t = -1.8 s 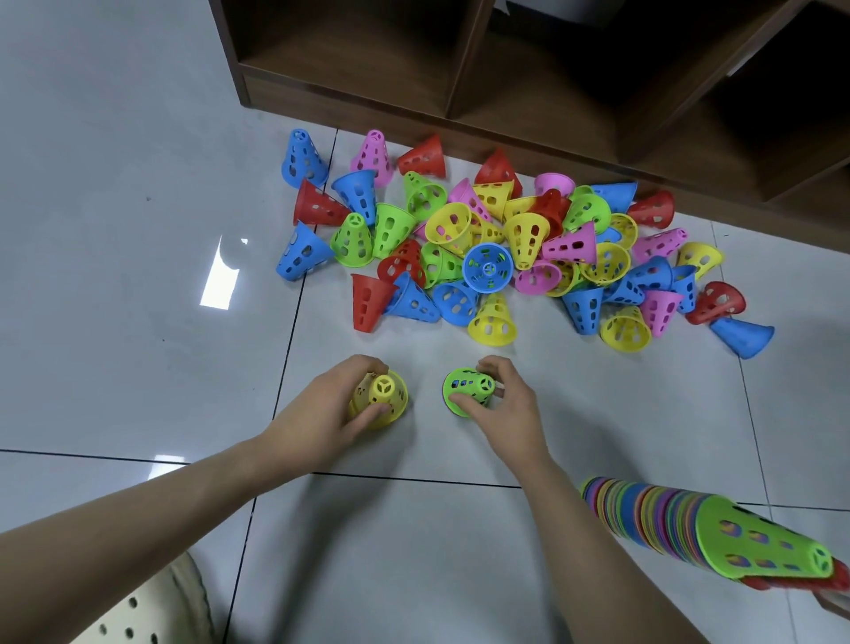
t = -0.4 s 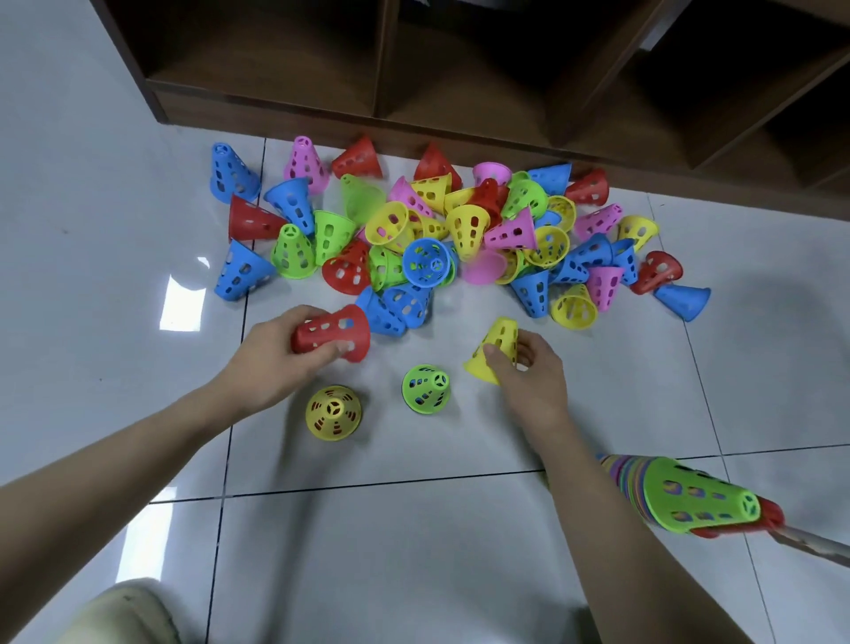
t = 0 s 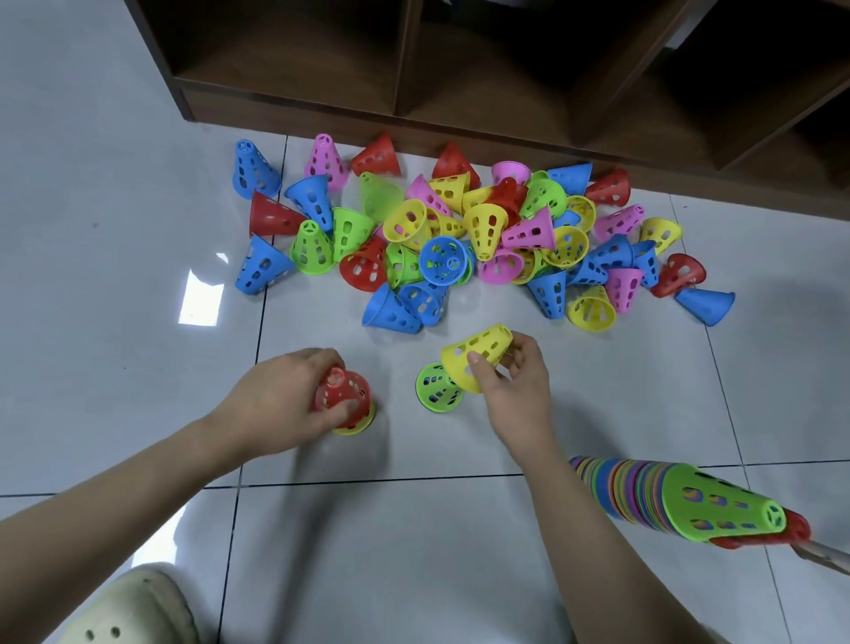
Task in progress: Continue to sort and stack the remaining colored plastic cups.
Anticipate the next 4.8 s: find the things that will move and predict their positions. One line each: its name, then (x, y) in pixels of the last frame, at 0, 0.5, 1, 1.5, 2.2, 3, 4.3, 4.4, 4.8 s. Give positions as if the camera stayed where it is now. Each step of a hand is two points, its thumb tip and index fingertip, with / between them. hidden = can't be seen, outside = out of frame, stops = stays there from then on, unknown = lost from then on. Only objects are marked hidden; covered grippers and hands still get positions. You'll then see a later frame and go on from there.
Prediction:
red perforated plastic cup: (343, 396) (362, 379) (362, 379) (362, 379) hidden hidden hidden hidden hidden
yellow perforated plastic cup: (475, 356) (442, 386) (443, 370) (421, 360) (412, 362) (412, 362) hidden hidden hidden
blue perforated plastic cup: (389, 311) (389, 311) (380, 320) (337, 312) (342, 372) (334, 367) hidden hidden hidden
blue perforated plastic cup: (442, 260) (442, 260) (442, 260) (442, 260) (447, 271) (454, 293) (412, 366) stops
blue perforated plastic cup: (262, 267) (262, 267) (262, 267) (262, 267) (262, 267) (281, 255) (337, 362) (341, 357) (352, 349)
blue perforated plastic cup: (425, 301) (425, 301) (425, 301) (425, 301) (425, 301) (425, 301) (425, 301) (425, 301) (444, 307)
left hand: (354, 405)/(340, 380) (379, 375)/(373, 343) (376, 327)/(380, 284) (361, 327)/(350, 297) (346, 395)/(350, 354) (300, 276)/(272, 239) (338, 385)/(345, 343) (344, 380)/(350, 339) (364, 299)/(353, 288)
right hand: (475, 355)/(496, 337) (443, 400)/(449, 364) (444, 383)/(447, 353) (412, 385)/(422, 345) (464, 292)/(459, 279) (440, 284)/(477, 246) (420, 309)/(446, 302) (432, 278)/(459, 282) (433, 315)/(457, 324)

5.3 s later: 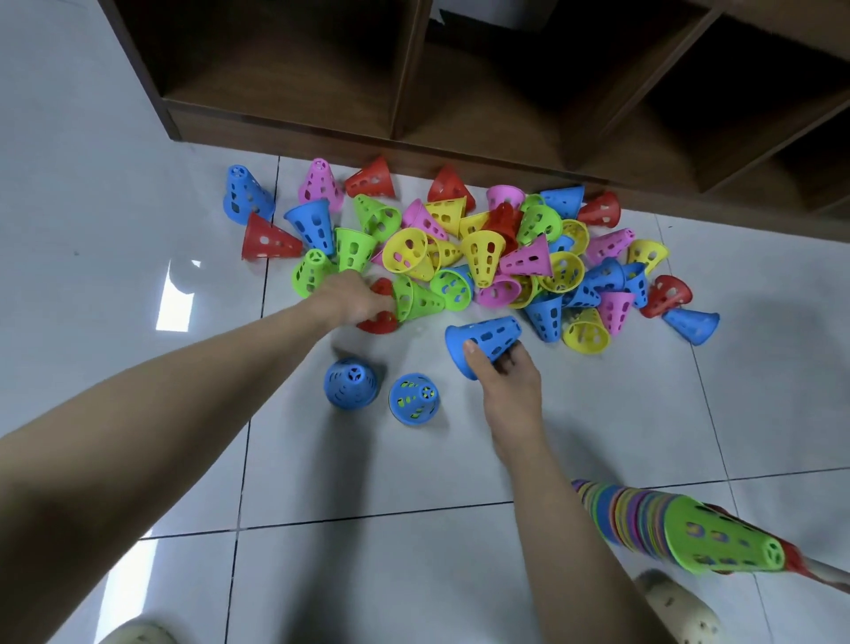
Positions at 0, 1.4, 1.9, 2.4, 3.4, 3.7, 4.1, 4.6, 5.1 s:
blue perforated plastic cup: (482, 344) (416, 401) (416, 401) (416, 401) hidden hidden hidden hidden hidden
red perforated plastic cup: (380, 308) (351, 383) (351, 383) (351, 383) hidden hidden hidden hidden hidden
green perforated plastic cup: (417, 300) (417, 300) (435, 354) (434, 339) (416, 400) (416, 382) stops
yellow perforated plastic cup: (406, 251) (406, 251) (393, 306) (341, 317) (355, 379) (353, 373) (353, 373) (353, 373) hidden
green perforated plastic cup: (312, 272) (312, 272) (312, 272) (312, 272) (312, 272) (312, 272) (317, 271) (339, 321) (358, 360)
left hand: (398, 303)/(366, 312) (370, 355)/(358, 325) (394, 318)/(393, 278) (352, 340)/(338, 311) (354, 401)/(362, 360) (351, 358)/(341, 304) (325, 279)/(311, 250) (336, 327)/(328, 297) (360, 371)/(361, 342)
right hand: (468, 347)/(479, 335) (441, 316)/(454, 310) (440, 342)/(454, 338) (429, 330)/(439, 354) (409, 415)/(430, 387) (408, 397)/(426, 370) (406, 389)/(422, 365) (405, 390)/(423, 365) (477, 315)/(485, 313)

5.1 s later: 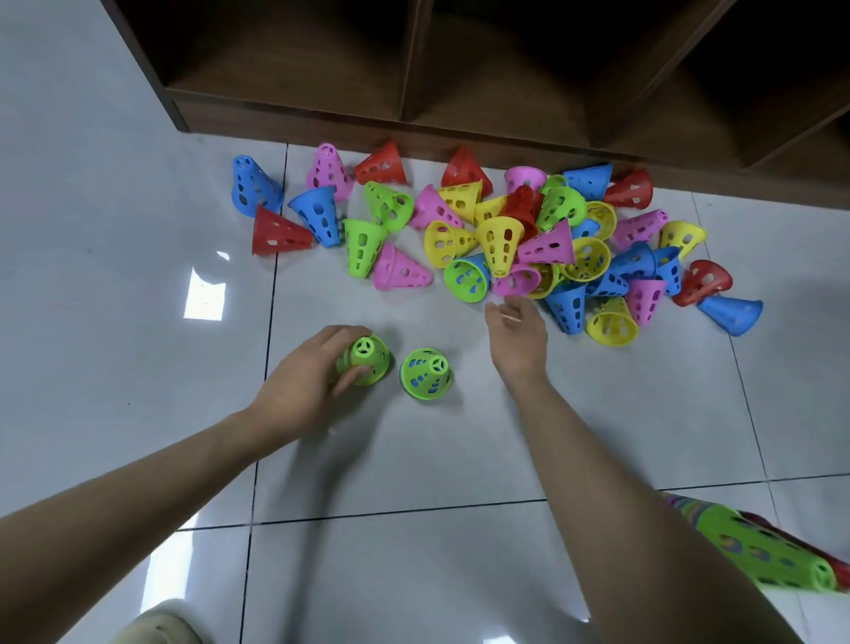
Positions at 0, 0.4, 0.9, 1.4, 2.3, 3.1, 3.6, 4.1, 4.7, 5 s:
green perforated plastic cup: (363, 246) (363, 246) (388, 243) (358, 275) (356, 332) (364, 352) (364, 352) (364, 352) hidden hidden
yellow perforated plastic cup: (499, 243) (499, 243) (497, 225) (468, 288) (421, 375) (424, 350) stops
pink perforated plastic cup: (400, 270) (400, 270) (400, 270) (400, 270) (400, 270) (400, 270) (385, 288) (350, 277) (362, 352) (364, 359)
blue perforated plastic cup: (478, 267) (478, 267) (478, 267) (478, 267) (478, 267) (478, 267) (469, 301) (473, 273) (456, 303) (443, 330)
left hand: (368, 368)/(369, 337) (377, 297)/(373, 273) (408, 263)/(366, 242) (372, 291)/(367, 267) (367, 350)/(357, 310) (399, 291)/(385, 279) (394, 314)/(359, 285) (376, 312)/(348, 278) (375, 371)/(364, 325) (362, 376)/(358, 333)
right hand: (492, 308)/(501, 305) (485, 252)/(508, 259) (492, 241)/(498, 256) (489, 298)/(493, 295) (430, 381)/(449, 375) (476, 288)/(485, 254) (458, 317)/(484, 299) (456, 279)/(477, 272) (443, 321)/(469, 288) (429, 351)/(454, 321)

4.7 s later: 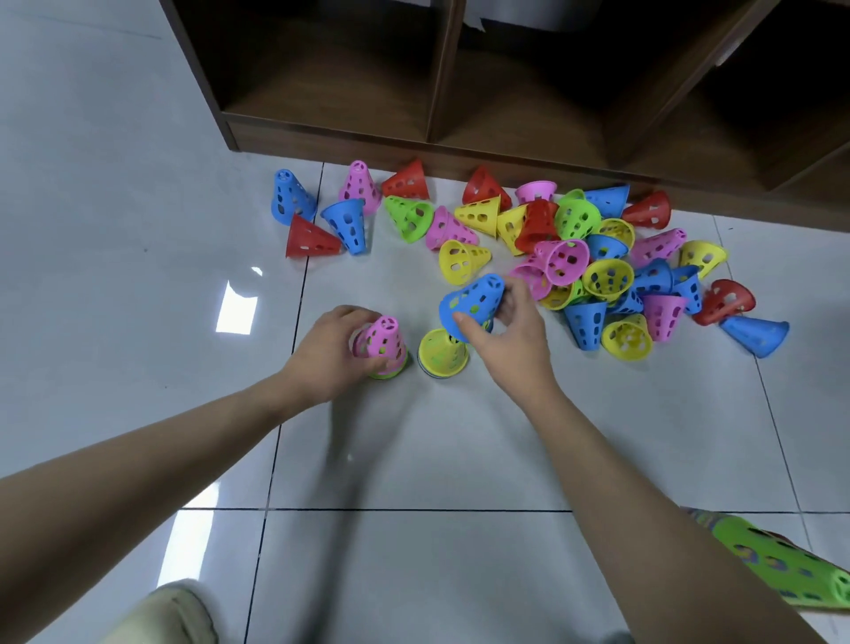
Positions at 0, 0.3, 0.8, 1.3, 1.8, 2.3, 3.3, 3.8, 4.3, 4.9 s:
pink perforated plastic cup: (381, 344) (383, 354) (397, 367) (397, 367) (397, 367) (397, 367) (397, 367) (397, 367) (397, 367) hidden
blue perforated plastic cup: (471, 305) (459, 333) (445, 355) (445, 355) (445, 355) (445, 355) (445, 355) (445, 355) (445, 355) hidden
pink perforated plastic cup: (564, 262) (564, 262) (564, 262) (564, 262) (564, 262) (562, 284) (520, 367) (461, 334) (389, 350) (401, 367)
yellow perforated plastic cup: (608, 277) (608, 277) (608, 277) (608, 277) (608, 277) (604, 280) (618, 352) (594, 362) (494, 323) (449, 353)
left hand: (392, 365)/(384, 323) (380, 371)/(378, 331) (382, 366)/(384, 320) (517, 255)/(518, 210) (571, 292)/(589, 222) (596, 297)/(577, 252) (534, 370)/(518, 371) (484, 350)/(483, 318) (393, 364)/(379, 342) (391, 364)/(383, 338)
right hand: (458, 319)/(484, 287) (445, 349)/(469, 322) (512, 327)/(520, 292) (667, 309)/(673, 273) (649, 328)/(662, 288) (601, 296)/(623, 246) (631, 376)/(625, 333) (609, 388)/(624, 359) (513, 344)/(511, 327) (496, 366)/(501, 348)

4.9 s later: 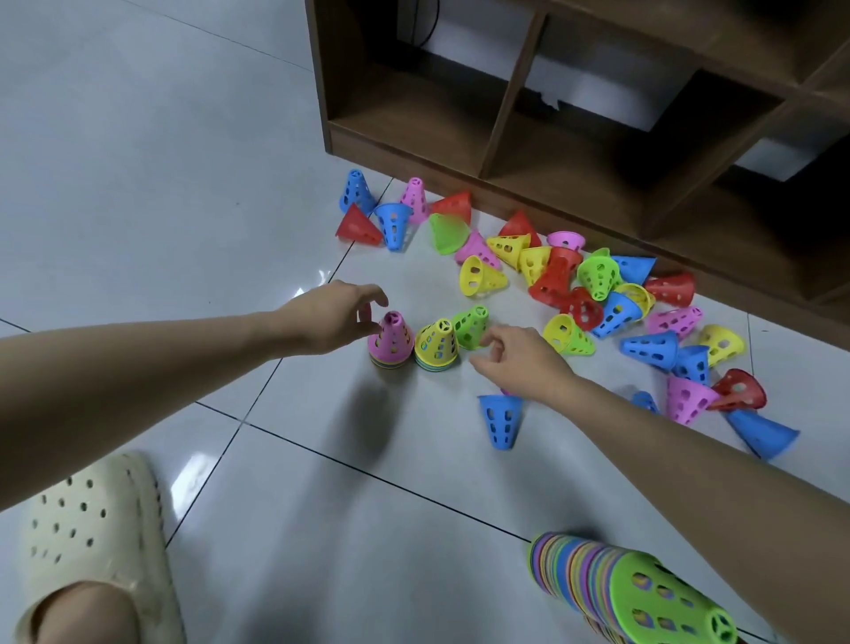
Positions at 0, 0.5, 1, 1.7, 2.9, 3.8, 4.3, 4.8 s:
green perforated plastic cup: (470, 325) (470, 325) (473, 327) (423, 295) (401, 332) (443, 345) stops
pink perforated plastic cup: (529, 358) (529, 358) (529, 358) (529, 358) (529, 358) (529, 358) (529, 368) (569, 348)
blue perforated plastic cup: (501, 420) (502, 420) (511, 396) (500, 369) (507, 390) (527, 395) stops
yellow perforated plastic cup: (481, 276) (481, 276) (481, 276) (481, 276) (481, 276) (484, 277) (451, 307) (460, 286)
left hand: (380, 325)/(382, 305) (442, 298)/(437, 285) (480, 318)/(491, 295) (419, 269)/(412, 264) (404, 313)/(406, 297) (481, 284)/(491, 262) (453, 314)/(457, 286) (469, 295)/(461, 278)
right hand: (469, 357)/(481, 347) (509, 421)/(528, 408) (508, 398)/(540, 355) (498, 354)/(510, 348) (507, 380)/(521, 367) (521, 330)/(521, 317) (518, 350)/(545, 358) (557, 336)/(580, 324)

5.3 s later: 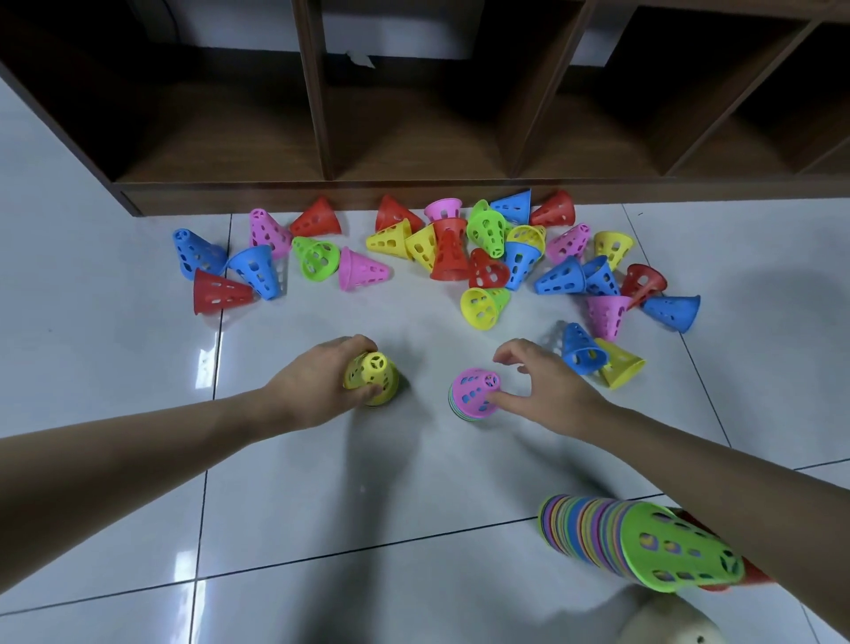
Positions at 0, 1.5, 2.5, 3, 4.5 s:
yellow perforated plastic cup: (618, 363) (618, 363) (618, 363) (618, 363) (594, 379)
blue perforated plastic cup: (582, 349) (548, 391) (481, 376) (476, 392) (476, 392)
green perforated plastic cup: (495, 301) (474, 336) (374, 355) (376, 377) (371, 374)
yellow perforated plastic cup: (478, 308) (478, 308) (478, 308) (478, 308) (405, 446)
left hand: (378, 389)/(374, 355) (471, 350)/(459, 323) (382, 370)/(363, 335) (385, 391)/(384, 348) (369, 468)/(390, 438)
right hand: (489, 399)/(496, 366) (551, 399)/(561, 385) (492, 385)/(495, 359) (494, 390)/(496, 366) (589, 396)/(610, 385)

